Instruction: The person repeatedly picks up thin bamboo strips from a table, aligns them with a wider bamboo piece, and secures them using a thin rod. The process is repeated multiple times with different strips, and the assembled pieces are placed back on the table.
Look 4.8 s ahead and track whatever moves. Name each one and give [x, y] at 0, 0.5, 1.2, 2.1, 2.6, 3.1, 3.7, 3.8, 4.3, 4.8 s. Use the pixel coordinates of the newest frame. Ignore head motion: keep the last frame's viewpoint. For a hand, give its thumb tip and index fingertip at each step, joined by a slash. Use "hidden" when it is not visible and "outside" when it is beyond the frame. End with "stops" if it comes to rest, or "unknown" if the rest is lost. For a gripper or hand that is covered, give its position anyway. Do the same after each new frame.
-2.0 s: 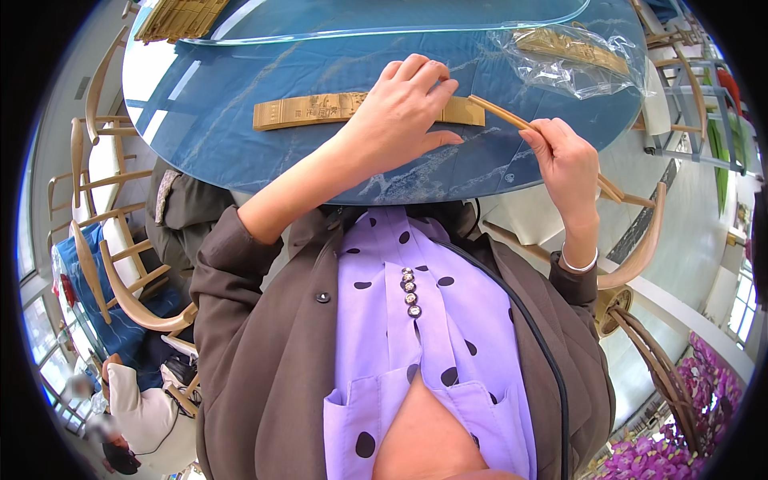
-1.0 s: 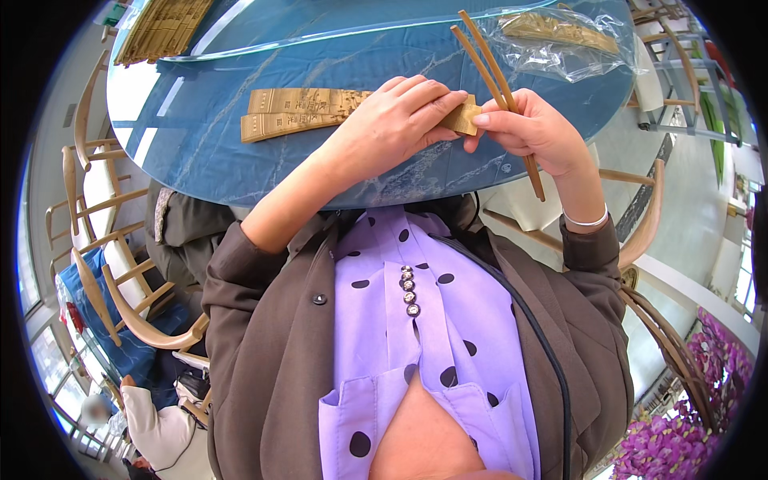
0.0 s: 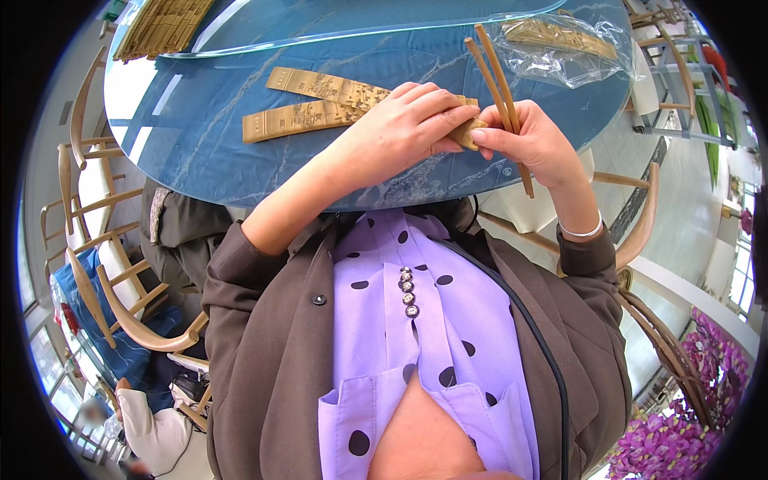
pair of wooden chopsticks: [509, 112] [503, 123] [494, 101] [500, 94] [542, 124] [538, 131] [505, 136] [502, 142] [483, 157] [475, 164]
gold paper chopstick sleeve: [378, 98] [372, 103] [360, 104] [341, 98] [326, 98] [331, 93] [324, 101] [315, 97] [320, 91] [336, 75]
left hand: [452, 149]/[477, 111] [451, 149]/[464, 113] [442, 131]/[449, 93] [426, 112]/[427, 75] [418, 109]/[412, 67] [418, 113]/[421, 71] [369, 116]/[391, 142] [371, 111]/[390, 139] [355, 103]/[388, 132] [385, 107]/[409, 135]
right hand: [472, 135]/[473, 143] [467, 135]/[458, 128] [457, 112]/[455, 114] [463, 95]/[473, 99] [510, 113]/[525, 107] [490, 125]/[507, 113] [467, 134]/[479, 121] [465, 139]/[478, 124] [451, 155]/[465, 126] [437, 153]/[447, 121]

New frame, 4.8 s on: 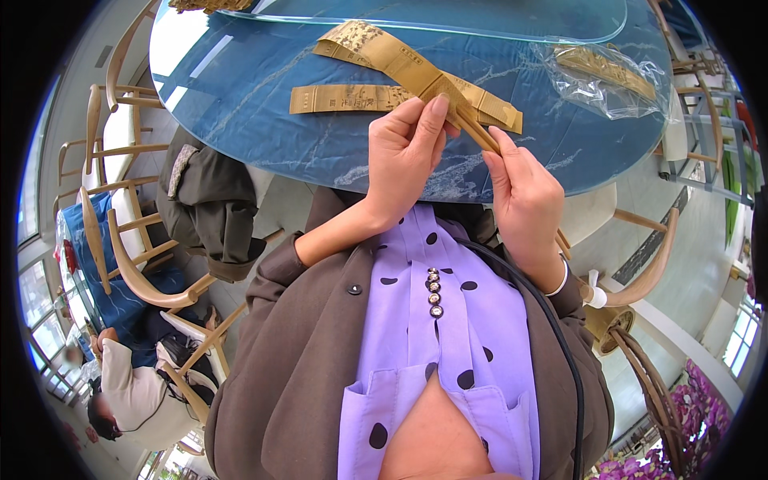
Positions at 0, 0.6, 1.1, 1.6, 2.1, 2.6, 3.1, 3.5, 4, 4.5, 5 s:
pair of wooden chopsticks: [514, 172] [514, 173] [508, 176] [507, 180] [460, 132] [453, 127] [463, 131] [473, 130] [477, 125] [461, 109] [450, 96]
gold paper chopstick sleeve: [398, 60] [397, 60] [396, 59] [395, 73] [310, 47] [299, 51] [315, 49] [330, 51] [340, 50] [323, 30] [335, 21]
left hand: [440, 99]/[456, 131] [445, 104]/[438, 131] [447, 106]/[444, 137] [442, 113]/[456, 134] [340, 51]/[381, 63] [319, 45]/[346, 70] [350, 51]/[386, 64] [358, 62]/[397, 89] [382, 68]/[405, 99] [376, 58]/[397, 77] [374, 49]/[387, 73]
right hand: [480, 154]/[494, 126] [480, 157]/[494, 132] [472, 158]/[488, 129] [466, 155]/[479, 131] [513, 204]/[529, 176] [533, 205]/[535, 167] [523, 220]/[528, 187] [541, 216]/[538, 194] [549, 194]/[538, 179] [537, 188]/[528, 168] [521, 183]/[515, 164]

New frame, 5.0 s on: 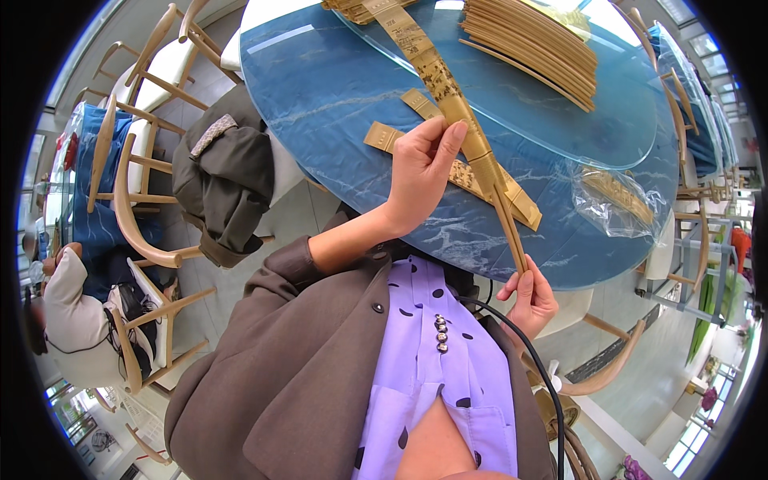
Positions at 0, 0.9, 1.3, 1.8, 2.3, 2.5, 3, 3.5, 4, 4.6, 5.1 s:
pair of wooden chopsticks: [492, 182] [479, 163] [469, 152] [468, 144] [484, 140] [484, 138] [467, 130] [465, 134] [474, 128] hidden hidden
gold paper chopstick sleeve: [442, 86] [452, 96] [453, 87] [451, 88] [477, 95] [476, 94] [458, 100] [457, 101] [471, 112] [467, 110] [475, 117]
left hand: [461, 126]/[459, 148] [467, 133]/[469, 154] [462, 120]/[454, 147] [462, 109]/[460, 137] [479, 136]/[466, 159] [475, 132]/[470, 156] [467, 124]/[482, 153] [461, 104]/[475, 137] [473, 118]/[483, 151] [473, 135]/[478, 160] [477, 130]/[476, 159]
right hand: [524, 270]/[523, 253] [507, 260]/[506, 240] [477, 256]/[492, 233] [490, 251]/[498, 229] [491, 248]/[498, 225] [491, 249]/[498, 228] [486, 246]/[487, 226] [480, 234]/[485, 222] [472, 229]/[487, 218] [469, 233]/[476, 225] [464, 231]/[472, 219]

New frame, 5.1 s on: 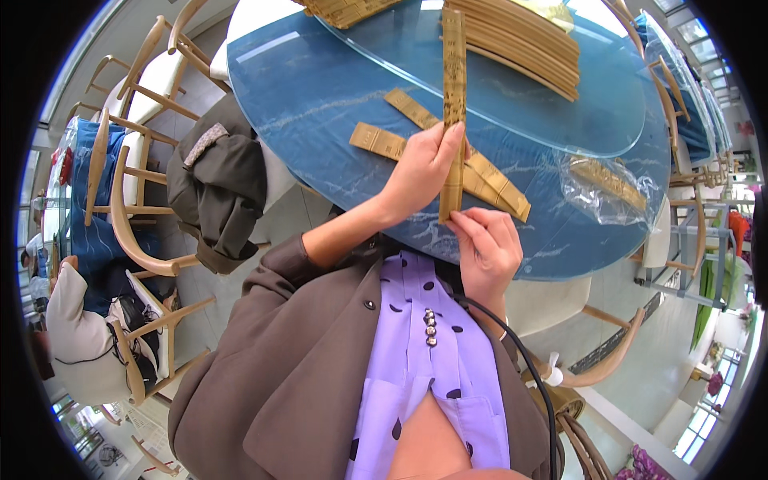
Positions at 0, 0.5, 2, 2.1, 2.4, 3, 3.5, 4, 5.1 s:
gold paper chopstick sleeve: [455, 114] [458, 124] outside outside hidden hidden hidden hidden hidden
pair of wooden chopsticks: hidden hidden hidden hidden [515, 65] [511, 66] [508, 81] [499, 92] [554, 221]
left hand: [457, 127]/[459, 155] [460, 133]/[460, 163] outside outside [407, 33]/[404, 18] [428, 157]/[427, 149] [427, 155]/[424, 150] [399, 120]/[397, 97] [506, 198]/[514, 175]
right hand: [451, 228]/[458, 214] [449, 229]/[453, 220] [492, 199]/[499, 191] [494, 195]/[501, 185] [514, 95]/[519, 87] [499, 68]/[519, 67] [500, 82]/[517, 76] [496, 96]/[504, 90] [535, 213]/[532, 207]

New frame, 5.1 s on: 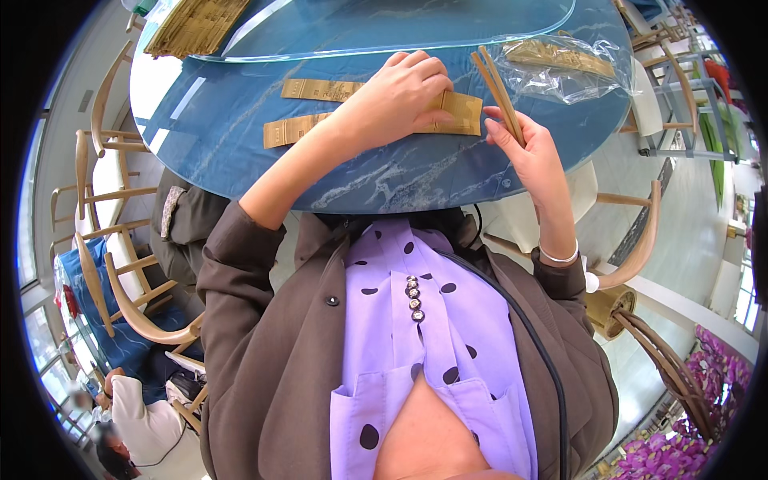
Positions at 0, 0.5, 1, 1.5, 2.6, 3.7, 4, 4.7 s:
gold paper chopstick sleeve: [382, 96] [363, 126] [359, 125] [370, 122] [338, 120] [330, 122] [318, 127] [315, 123]
pair of wooden chopsticks: [511, 120] [494, 128] [481, 133] [492, 126] [505, 161] [495, 154] [491, 158] [476, 178]
left hand: [449, 117]/[446, 90] [437, 172]/[444, 117] [437, 174]/[432, 132] [441, 160]/[443, 125] [429, 152]/[429, 112] [404, 116]/[412, 111] [392, 113]/[387, 97] [372, 130]/[395, 150]
right hand: [486, 120]/[484, 115] [460, 154]/[452, 146] [446, 149]/[446, 146] [455, 142]/[449, 132] [477, 162]/[485, 149] [465, 160]/[475, 141] [458, 159]/[468, 142] [449, 177]/[458, 152]

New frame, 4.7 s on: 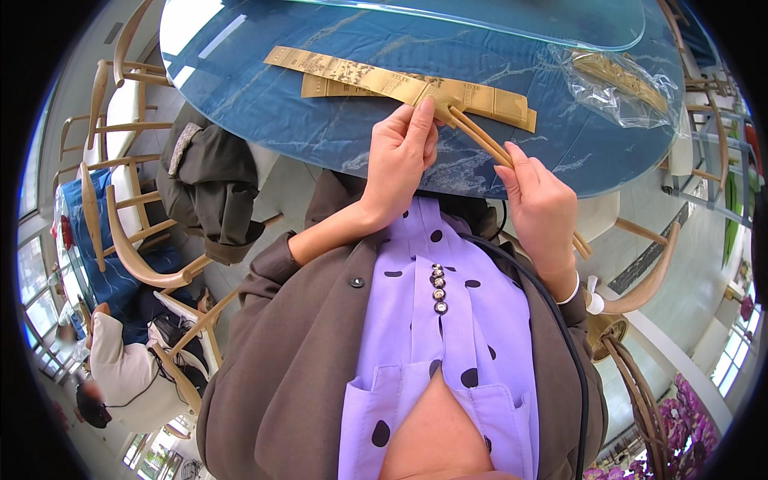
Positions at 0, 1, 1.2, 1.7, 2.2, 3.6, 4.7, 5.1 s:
gold paper chopstick sleeve: [366, 77] [384, 60] [383, 58] [384, 55] [380, 47] outside outside outside
pair of wooden chopsticks: [524, 176] [502, 179] [500, 175] [507, 171] [500, 157] [477, 67] [477, 79] [480, 81]
left hand: [428, 98]/[446, 125] [436, 103]/[464, 99] [443, 109]/[455, 96] [428, 96]/[444, 108] [424, 76]/[439, 88] outside outside outside
right hand: [494, 167]/[509, 145] [473, 164]/[481, 137] [471, 158]/[480, 129] [478, 150]/[485, 125] [472, 139]/[479, 109] [542, 156]/[552, 134] [512, 184]/[516, 154] [512, 190]/[521, 158]

